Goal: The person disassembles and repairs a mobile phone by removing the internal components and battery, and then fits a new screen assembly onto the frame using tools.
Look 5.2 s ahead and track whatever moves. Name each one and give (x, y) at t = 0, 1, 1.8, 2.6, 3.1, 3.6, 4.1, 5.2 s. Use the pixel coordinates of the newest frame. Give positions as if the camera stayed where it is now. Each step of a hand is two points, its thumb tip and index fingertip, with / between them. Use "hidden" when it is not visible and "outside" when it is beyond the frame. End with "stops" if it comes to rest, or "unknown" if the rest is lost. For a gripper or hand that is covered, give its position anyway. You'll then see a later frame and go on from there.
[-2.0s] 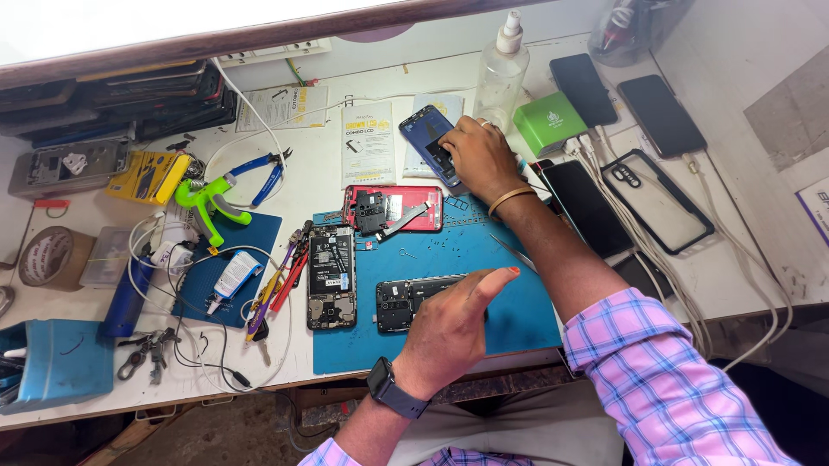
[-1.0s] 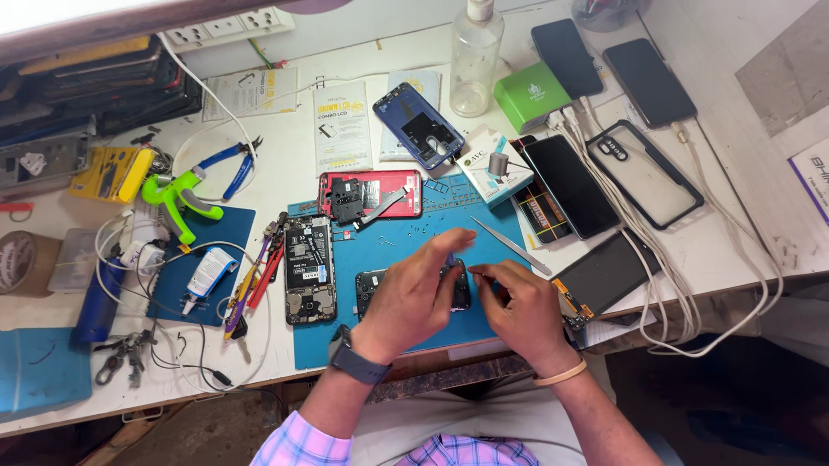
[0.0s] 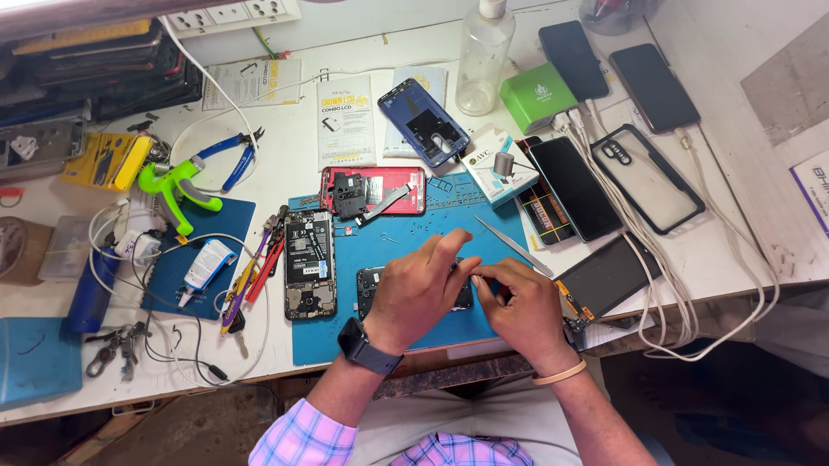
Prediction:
blue precision screwdriver: hidden hidden (375, 251) (377, 251) (417, 263) (435, 267) hidden (375, 270)
left hand: (474, 264)/(468, 232) (464, 269)/(465, 235) (396, 248)/(352, 215) (394, 250)/(349, 215) (437, 267)/(392, 222) (454, 271)/(439, 229) (474, 269)/(474, 237) (397, 269)/(353, 236)
right hand: (475, 282)/(476, 274) (473, 286)/(471, 274) (458, 284)/(469, 279) (461, 277)/(468, 269) (477, 276)/(477, 268) (474, 280)/(477, 272) (475, 285)/(477, 276) (425, 137)/(416, 124)

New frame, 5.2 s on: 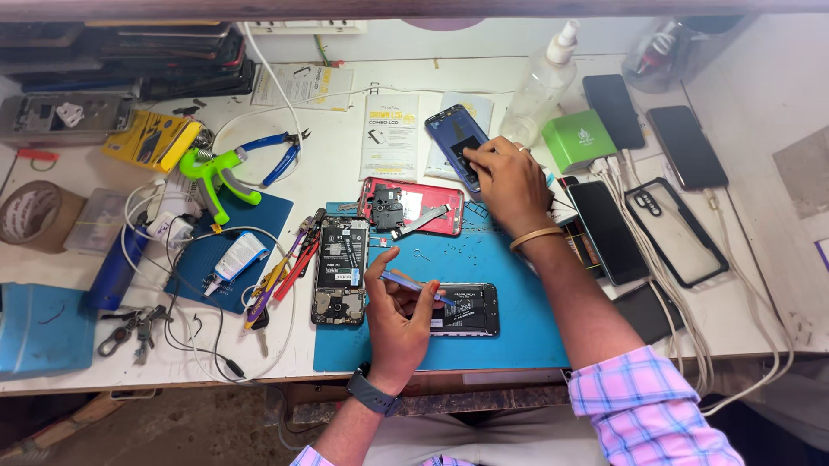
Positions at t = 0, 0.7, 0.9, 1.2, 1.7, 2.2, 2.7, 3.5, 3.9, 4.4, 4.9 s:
blue precision screwdriver: (413, 285) (483, 262) (488, 264) (492, 266) (503, 275) (482, 266) (463, 259) hidden hidden (503, 273) hidden
left hand: (433, 287)/(397, 248) (496, 270)/(486, 222) (498, 272)/(494, 226) (500, 273)/(501, 229) (504, 280)/(521, 241) (515, 274)/(525, 244) (474, 260)/(456, 221) (509, 293)/(544, 263) (521, 275)/(529, 246) stops
right hand: (475, 163)/(467, 150) (498, 328)/(500, 312) (503, 323)/(503, 313) (504, 323)/(505, 313) (504, 325)/(504, 313) (503, 323)/(506, 314) (503, 324)/(504, 313) (501, 326)/(505, 315) (498, 324)/(502, 314) (509, 311)/(513, 295) (511, 301)/(515, 293)

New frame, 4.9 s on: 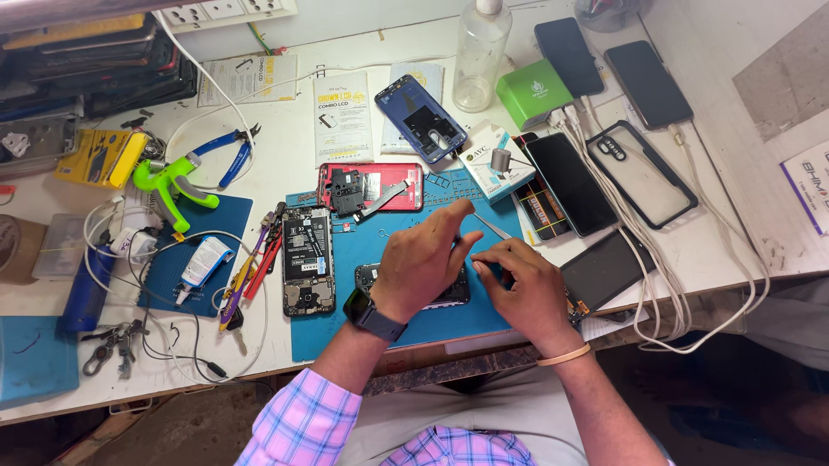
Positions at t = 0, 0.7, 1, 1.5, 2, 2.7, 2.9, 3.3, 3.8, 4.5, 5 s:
blue precision screwdriver: hidden hidden hidden hidden hidden (429, 235) (435, 245) hidden hidden (458, 248) hidden
left hand: (475, 239)/(475, 206) (473, 242)/(489, 203) (476, 241)/(485, 203) (479, 243)/(478, 197) (473, 244)/(477, 208) (447, 236)/(413, 198) (456, 250)/(431, 212) (465, 271)/(478, 232) (475, 267)/(493, 231) (474, 253)/(473, 220) (475, 261)/(486, 226)
right hand: (476, 267)/(478, 259) (476, 268)/(478, 261) (475, 269)/(477, 260) (475, 269)/(478, 260) (475, 268)/(477, 259) (475, 270)/(476, 254) (475, 265)/(478, 257) (470, 289)/(474, 263) (464, 307)/(477, 269) stops

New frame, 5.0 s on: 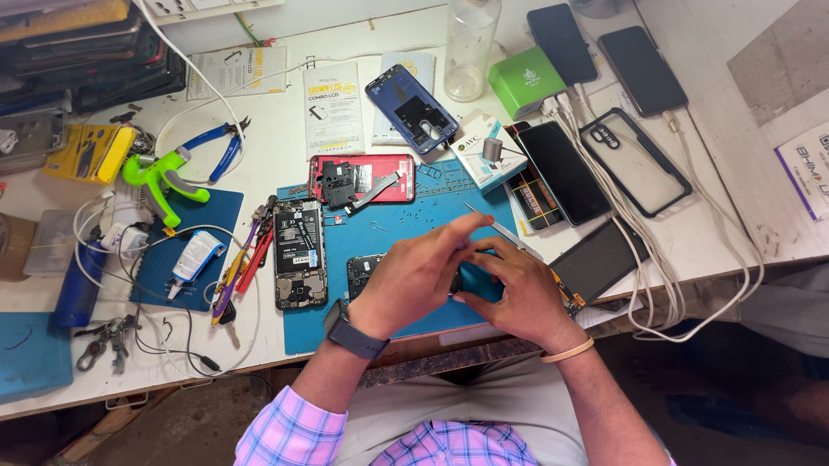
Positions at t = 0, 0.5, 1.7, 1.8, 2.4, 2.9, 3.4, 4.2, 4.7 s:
blue precision screwdriver: hidden hidden hidden hidden (430, 250) hidden hidden (457, 255) hidden
left hand: (467, 255)/(477, 219) (461, 252)/(467, 217) (468, 250)/(466, 214) (464, 249)/(465, 210) (449, 257)/(434, 213) (453, 275)/(480, 234) (469, 261)/(471, 226) (467, 261)/(473, 226) (464, 263)/(478, 226)
right hand: (458, 302)/(465, 263) (478, 275)/(467, 257) stops

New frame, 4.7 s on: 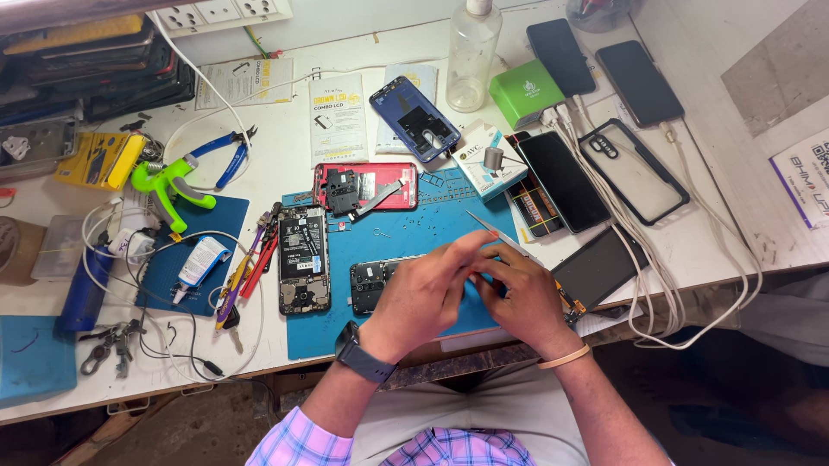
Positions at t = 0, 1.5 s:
left hand: (468, 268)/(483, 231) (451, 286)/(432, 252)

